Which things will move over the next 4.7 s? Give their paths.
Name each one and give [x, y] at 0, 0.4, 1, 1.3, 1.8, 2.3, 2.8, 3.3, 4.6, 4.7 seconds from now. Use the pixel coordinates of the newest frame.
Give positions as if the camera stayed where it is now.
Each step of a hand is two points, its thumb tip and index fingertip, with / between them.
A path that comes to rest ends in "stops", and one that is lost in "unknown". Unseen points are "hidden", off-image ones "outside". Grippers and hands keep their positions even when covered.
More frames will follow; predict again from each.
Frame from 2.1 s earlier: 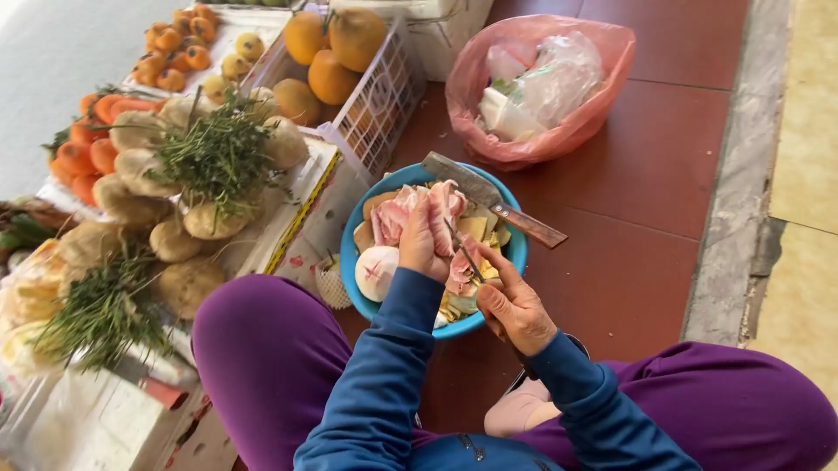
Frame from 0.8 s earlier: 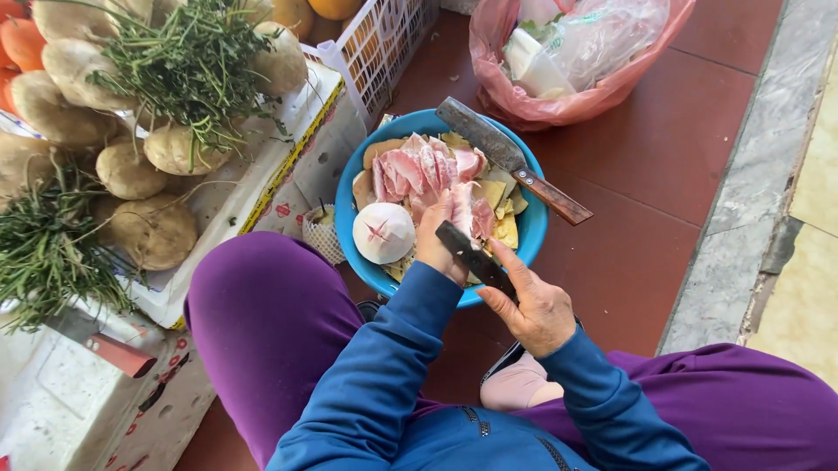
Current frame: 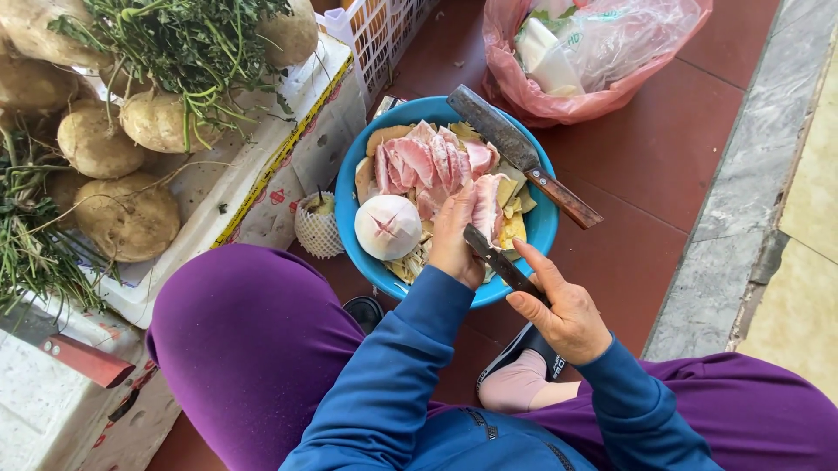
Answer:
small knife with wooden handle: [508, 272] [512, 267] [521, 265] [531, 248] [543, 260] [543, 239] [587, 229] [609, 216] [501, 276] [501, 276]
pink pomelo segment: [486, 216] [496, 218] [494, 214] [521, 236] [518, 235] [524, 238] [527, 237] [528, 240] [482, 206] [488, 204]
left hand: [464, 179]/[467, 200] [481, 183]/[480, 209] [479, 181]/[484, 207] [506, 193]/[507, 219] [520, 199]/[520, 208] [521, 205]/[532, 202] [530, 206]/[541, 200] [527, 210]/[541, 212] [447, 176]/[482, 164] [463, 178]/[487, 162]
right hand: [513, 296]/[518, 243] [507, 284]/[523, 224] [519, 290]/[533, 229] [523, 268]/[532, 217] [541, 285]/[554, 229] [544, 258]/[548, 210] [594, 219]/[582, 198] [630, 201]/[607, 187] [500, 206]/[506, 191] [499, 200]/[503, 189]

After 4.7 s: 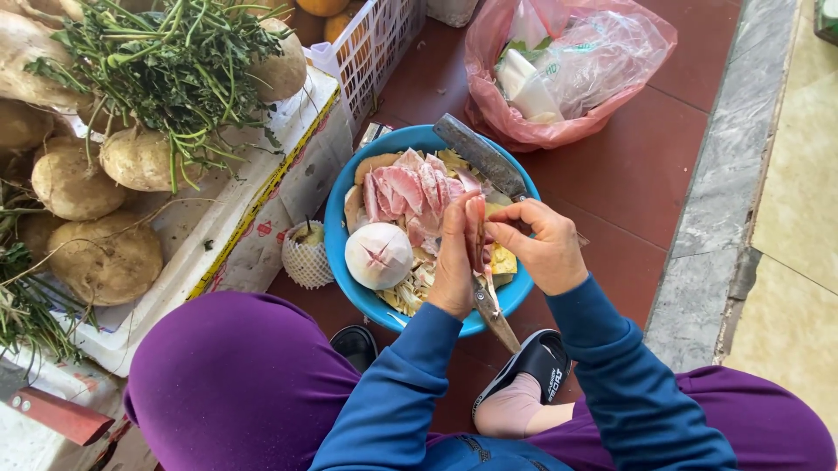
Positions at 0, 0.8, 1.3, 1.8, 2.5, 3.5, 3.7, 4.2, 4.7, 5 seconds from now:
pink pomelo segment: [475, 232] [495, 222] [485, 227] [483, 227] [469, 237] [468, 238] [466, 236] [477, 239] [472, 228] [492, 225]
left hand: [451, 206]/[473, 190] [502, 224]/[497, 195] [478, 214]/[484, 196] [484, 219]/[472, 188] [458, 208]/[455, 208] [457, 206]/[470, 203] [451, 211]/[455, 202] [466, 212]/[469, 212] [471, 206]/[458, 207] [480, 214]/[459, 207]
right hand: [487, 228]/[490, 217] [508, 220]/[505, 223] [511, 234]/[507, 240] [488, 255]/[487, 257] [484, 256]/[490, 258] [476, 285]/[496, 237] [508, 242]/[502, 234] [509, 235]/[512, 240] [500, 263]/[496, 255] [518, 246]/[525, 214]

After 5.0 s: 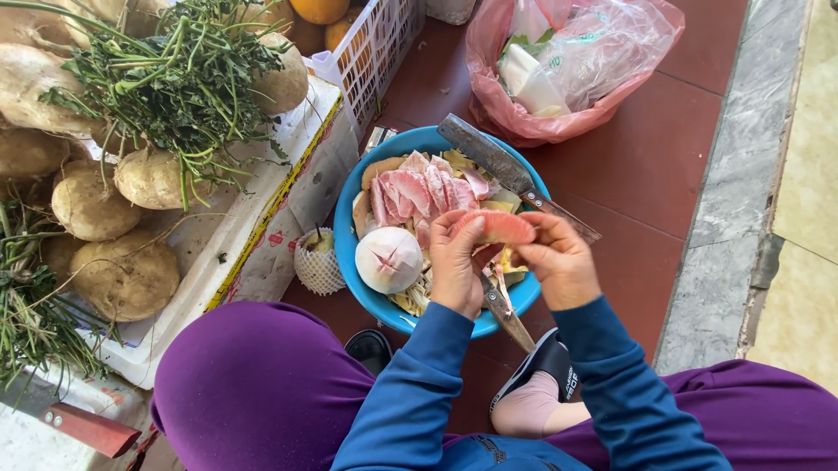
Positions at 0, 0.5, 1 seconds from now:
pink pomelo segment: [495, 228] [520, 226] [520, 227]
left hand: [482, 217]/[461, 211] [501, 231]/[500, 219] [518, 231]/[516, 221]
right hand: [522, 248]/[528, 214] [542, 221]/[545, 211] [536, 235]/[537, 227]

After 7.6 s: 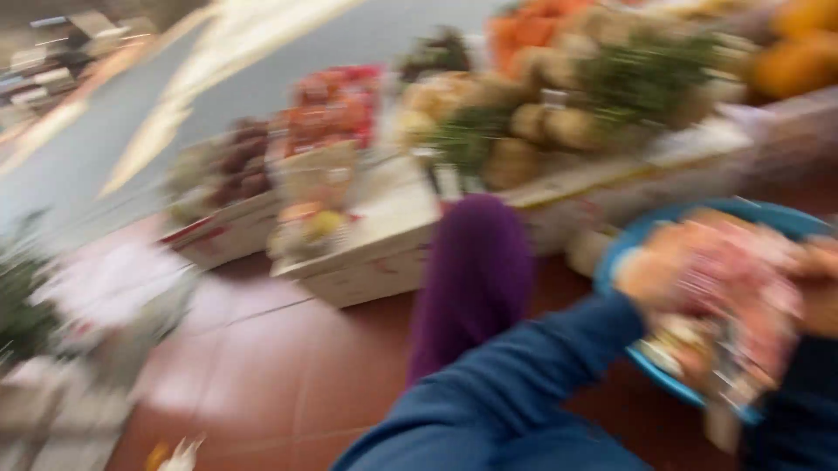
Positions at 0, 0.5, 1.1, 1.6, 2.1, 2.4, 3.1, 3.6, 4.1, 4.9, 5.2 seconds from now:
pink pomelo segment: hidden [649, 301] [638, 282] [634, 265] [630, 265] [636, 264] [664, 285] [669, 293] [665, 283] [663, 277] [661, 268]
left hand: [728, 246]/[738, 258] [660, 255]/[663, 258] [645, 245]/[651, 248] [633, 231]/[642, 234] [628, 228]/[639, 235] [612, 219]/[645, 233] [663, 260]/[671, 257] [667, 271]/[676, 271] [662, 258]/[669, 256] [661, 252]/[668, 248] [664, 247]/[669, 240]
right hand: [785, 264]/[792, 258] [827, 284]/outside [823, 295]/[829, 276] [775, 282]/[789, 261] [784, 276]/[795, 266] [705, 299]/[713, 294] [687, 288]/[693, 284] [689, 290]/[699, 287] [684, 289]/[697, 280] [678, 288]/[686, 280] [661, 284]/[669, 276]

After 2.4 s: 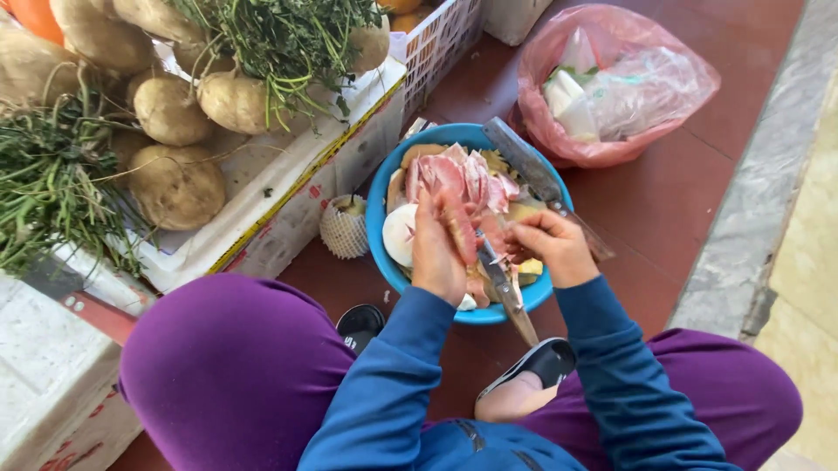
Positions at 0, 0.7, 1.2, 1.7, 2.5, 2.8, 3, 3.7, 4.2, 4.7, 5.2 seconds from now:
pink pomelo segment: [457, 225] [485, 233] [488, 237] [484, 231] [484, 228] [484, 222] [486, 216] [483, 222] [480, 215] stops
left hand: [417, 185]/[447, 185] [475, 210]/[475, 201] [477, 217]/[480, 211] [475, 209]/[474, 200] [477, 205]/[474, 195] [482, 202]/[477, 189] [490, 206]/[479, 188] [477, 205]/[475, 189] [481, 206]/[470, 188] [475, 203]/[468, 184] [467, 201]/[466, 184]
right hand: [513, 229]/[514, 221] [505, 230]/[504, 222] [505, 229]/[508, 221] [500, 229]/[504, 216] [498, 233]/[500, 221] [488, 237]/[491, 226] [488, 236]/[493, 229] [510, 228]/[505, 223] [486, 235]/[489, 230] [495, 235]/[492, 229] [512, 229]/[506, 226]

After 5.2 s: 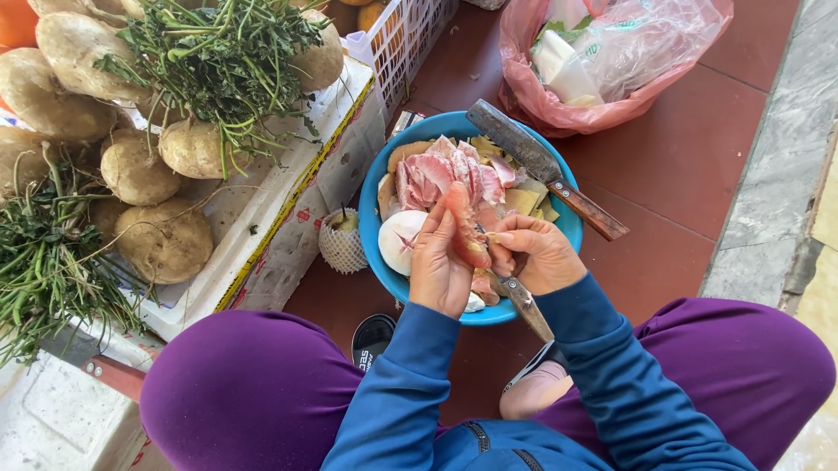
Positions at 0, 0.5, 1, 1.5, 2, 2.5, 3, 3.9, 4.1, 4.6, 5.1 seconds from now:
small knife with wooden handle: [515, 290] [515, 290] [515, 290] [515, 290] [515, 290] [514, 282] [542, 254] [489, 310] [490, 309] [490, 313] [475, 311]
pink pomelo segment: [466, 226] [463, 219] [456, 221] [459, 232] [470, 234] [458, 241] [439, 217] [446, 219] [444, 222] [470, 233] [471, 230]
left hand: [449, 215]/[446, 195] [452, 214]/[443, 193] [449, 216]/[435, 196] [436, 214]/[434, 196] [425, 212]/[444, 201] [419, 204]/[444, 189] [399, 187]/[431, 180] [400, 196]/[425, 207] [401, 196]/[427, 205] [416, 204]/[450, 216] [430, 194]/[446, 198]
right hand: [502, 235]/[497, 231] [479, 247]/[479, 239] [477, 240]/[483, 242] [489, 233]/[482, 224] [483, 247]/[482, 213] [505, 293]/[516, 239] [538, 260]/[545, 213] [513, 323]/[509, 264] [513, 325]/[508, 267] [496, 320]/[492, 262] [502, 319]/[491, 266]

